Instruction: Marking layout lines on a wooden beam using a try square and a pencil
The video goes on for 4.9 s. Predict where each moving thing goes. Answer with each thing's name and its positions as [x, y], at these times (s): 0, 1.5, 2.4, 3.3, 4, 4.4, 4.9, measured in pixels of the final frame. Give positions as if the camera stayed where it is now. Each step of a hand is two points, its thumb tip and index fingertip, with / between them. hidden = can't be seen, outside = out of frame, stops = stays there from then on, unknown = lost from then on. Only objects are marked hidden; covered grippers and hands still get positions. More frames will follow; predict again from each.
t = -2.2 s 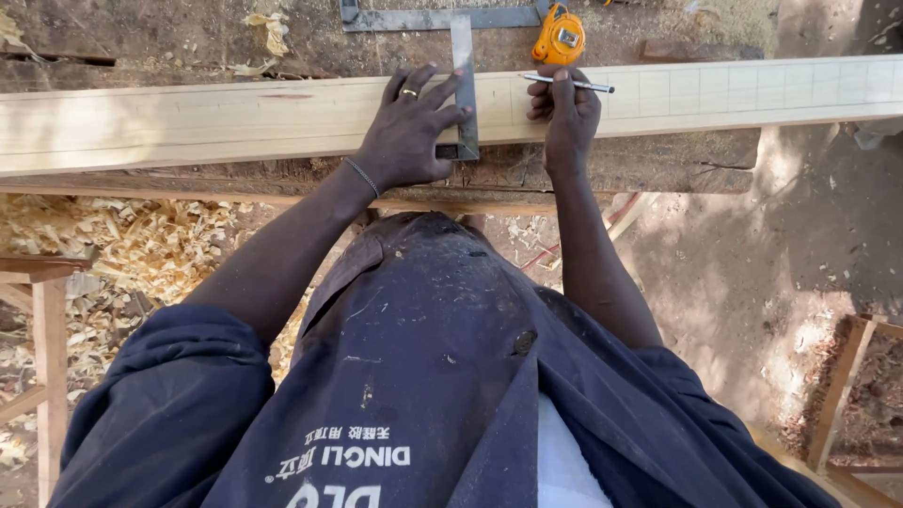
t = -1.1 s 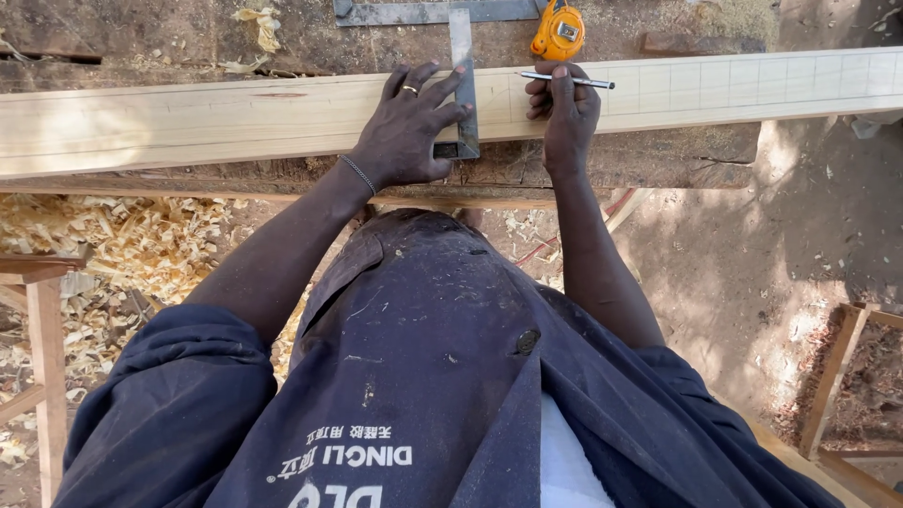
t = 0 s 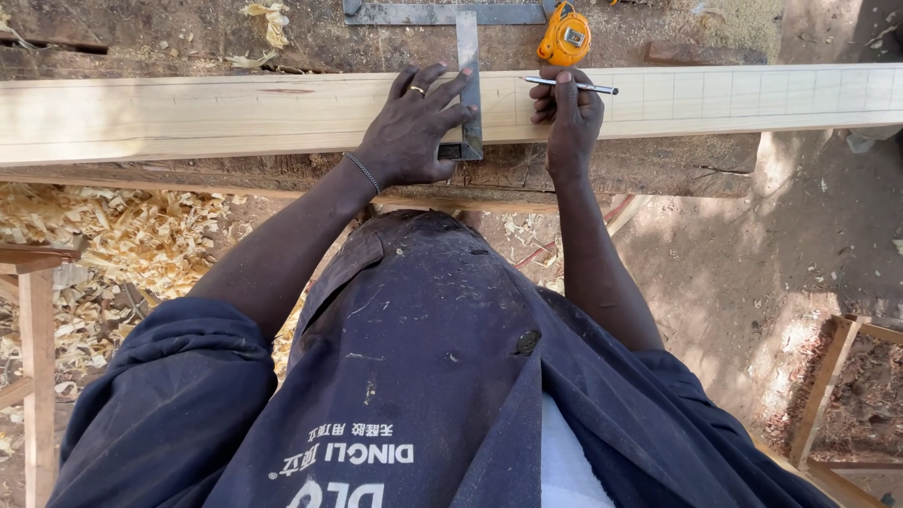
metal try square: [470, 99] [470, 98] [470, 97] [468, 97] [435, 99] stops
silver marking pencil: [570, 85] [530, 80] [524, 81] [523, 74] [538, 76] stops
left hand: [449, 170]/[473, 115] [450, 171]/[476, 112] [450, 170]/[476, 109] [451, 170]/[475, 108] [416, 174]/[438, 116] stops
right hand: [568, 74]/[543, 76] [521, 69]/[502, 76] [516, 71]/[499, 74] [512, 66]/[494, 75] [534, 65]/[511, 64] stops

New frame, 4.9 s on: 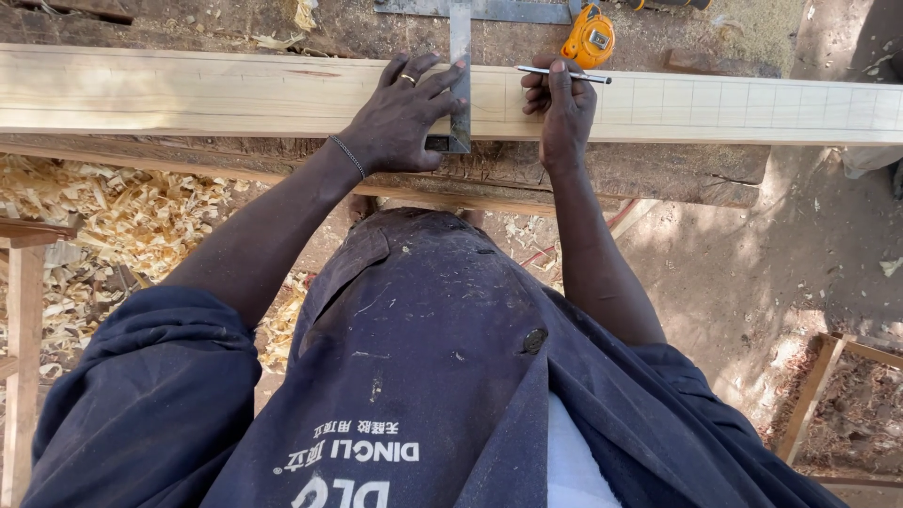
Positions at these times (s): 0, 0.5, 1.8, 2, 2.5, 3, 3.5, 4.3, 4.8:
metal try square: [460, 92] [459, 90] [462, 89] [460, 87] [457, 89] [422, 89] stops
silver marking pencil: [563, 73] [562, 73] [515, 69] [506, 77] [503, 91] [523, 64] [519, 65] [510, 64] [474, 65]
left hand: [438, 163]/[461, 110] [439, 159]/[462, 106] [442, 158]/[462, 98] [443, 159]/[459, 102] [448, 159]/[463, 88] [406, 164]/[426, 110] [408, 164]/[427, 112] [407, 159]/[426, 105] [408, 159]/[427, 95]
right hand: [560, 63]/[537, 64] [560, 62]/[535, 64] [507, 59]/[487, 65] [494, 68]/[480, 75] [492, 88]/[475, 99] [518, 52]/[496, 54] [513, 54]/[493, 56] [501, 52]/[481, 58] [464, 53]/[447, 62]

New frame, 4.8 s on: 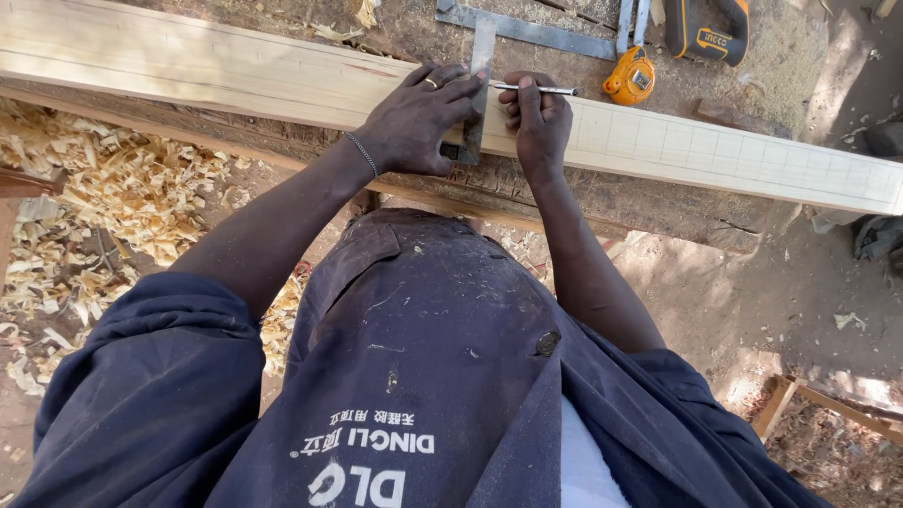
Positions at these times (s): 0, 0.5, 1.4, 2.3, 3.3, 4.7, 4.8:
metal try square: [477, 103] [475, 101] [413, 88] [442, 96] stops
silver marking pencil: [533, 89] [516, 121] [539, 89] [517, 91] [498, 90] [489, 98] [491, 87]
left hand: [452, 169]/[480, 110] [451, 168]/[470, 121] [387, 160]/[417, 104] [414, 163]/[447, 109] [413, 165]/[439, 110] [418, 167]/[444, 109] [414, 166]/[447, 106]
right hand: [527, 76]/[507, 82] [504, 112]/[489, 123] [538, 75]/[518, 72] [508, 77]/[487, 78] [489, 77]/[471, 74] [478, 93]/[460, 87] [483, 75]/[475, 60]

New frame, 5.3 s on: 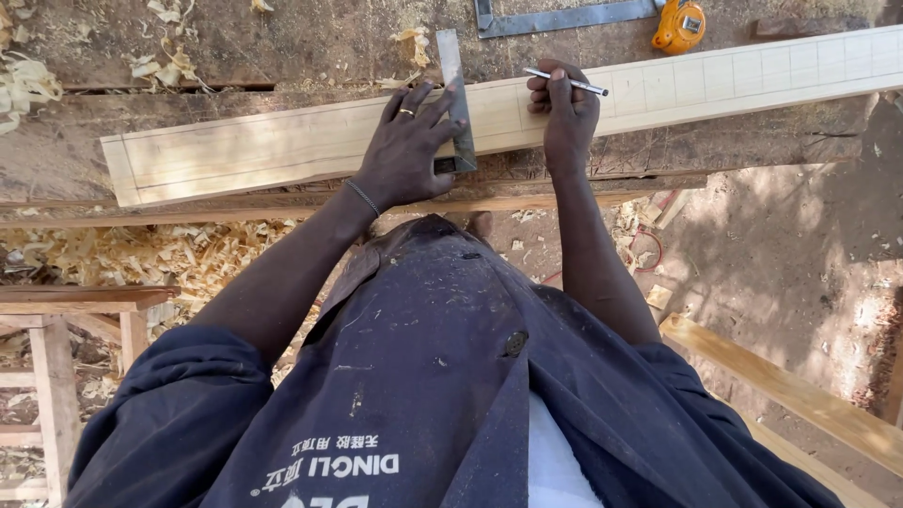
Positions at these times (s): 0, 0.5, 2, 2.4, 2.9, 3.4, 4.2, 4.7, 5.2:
metal try square: [457, 111] [474, 109] [474, 107] [474, 105] [475, 107] [429, 115] [442, 113] stops
silver marking pencil: [566, 80] [566, 82] [516, 92] [518, 109] [533, 73] [529, 76] [520, 79] [491, 88] [483, 124]
left hand: [455, 183]/[464, 129] [469, 181]/[482, 124] [466, 176]/[479, 121] [467, 179]/[476, 128] [468, 180]/[485, 114] [426, 188]/[438, 136] [437, 185]/[449, 130] stops
right hand: [559, 70]/[541, 64] [561, 70]/[540, 67] [506, 85]/[492, 86] [506, 106]/[493, 122] [529, 62]/[508, 60] [525, 65]/[504, 66] [513, 69]/[493, 75] [482, 78]/[464, 87] [470, 118]/[459, 133]

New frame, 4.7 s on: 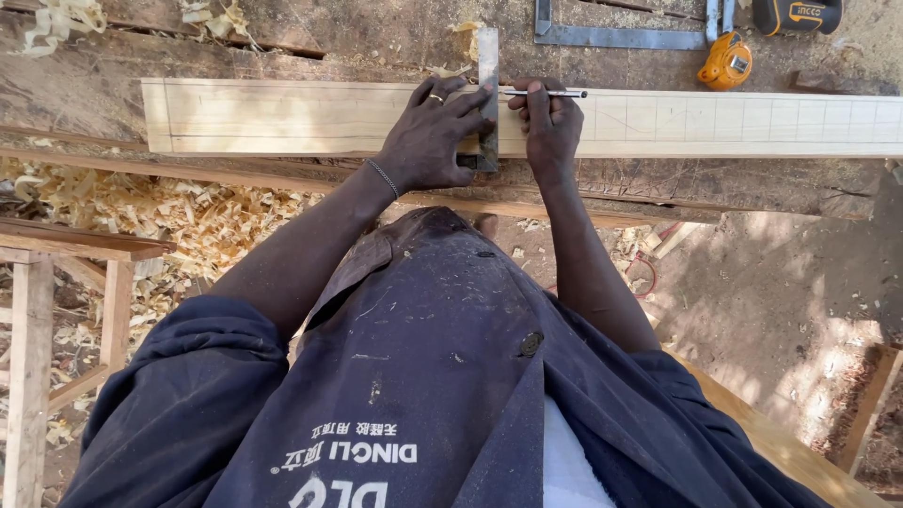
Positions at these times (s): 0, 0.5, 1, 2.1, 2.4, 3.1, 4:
metal try square: [488, 110] [487, 110] [488, 110] [453, 109] [452, 109] [452, 109] [444, 107]
silver marking pencil: [543, 93] [530, 127] [550, 82] [552, 86] [551, 86] [506, 86] [496, 115]
left hand: [469, 179]/[490, 126] [468, 177]/[488, 129] [470, 180]/[491, 130] [436, 178]/[457, 129] [437, 177]/[457, 130] [441, 181]/[452, 129] [431, 172]/[444, 131]
right hand: [537, 81]/[516, 88] [519, 119]/[504, 133] [542, 72]/[527, 68] [546, 75]/[525, 74] [546, 76]/[524, 74] [495, 76]/[477, 85] [488, 105]/[474, 124]

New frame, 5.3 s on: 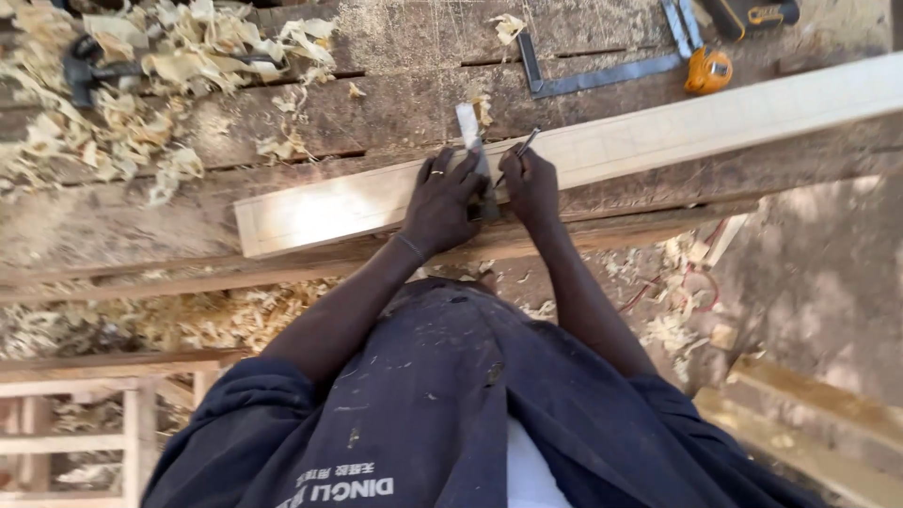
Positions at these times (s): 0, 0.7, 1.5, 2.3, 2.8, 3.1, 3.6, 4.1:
metal try square: [478, 169] [448, 177] [447, 168] [446, 170] [446, 170] [438, 174] [416, 177] [417, 177]
silver marking pencil: [518, 157] [533, 153] [496, 147] [490, 173] [485, 146] [501, 144] [496, 144] [494, 144]
left hand: [476, 223]/[482, 185] [445, 234]/[456, 190] [442, 230]/[453, 181] [443, 229]/[450, 187] [439, 228]/[450, 185] [434, 236]/[444, 187] [412, 241]/[426, 195] [413, 240]/[424, 191]
right hand: [509, 153]/[505, 164] [523, 146]/[510, 163] [484, 140]/[468, 146] [479, 169]/[469, 183] [475, 140]/[462, 154] [494, 136]/[479, 141] [486, 135]/[472, 142] [486, 135]/[470, 143]

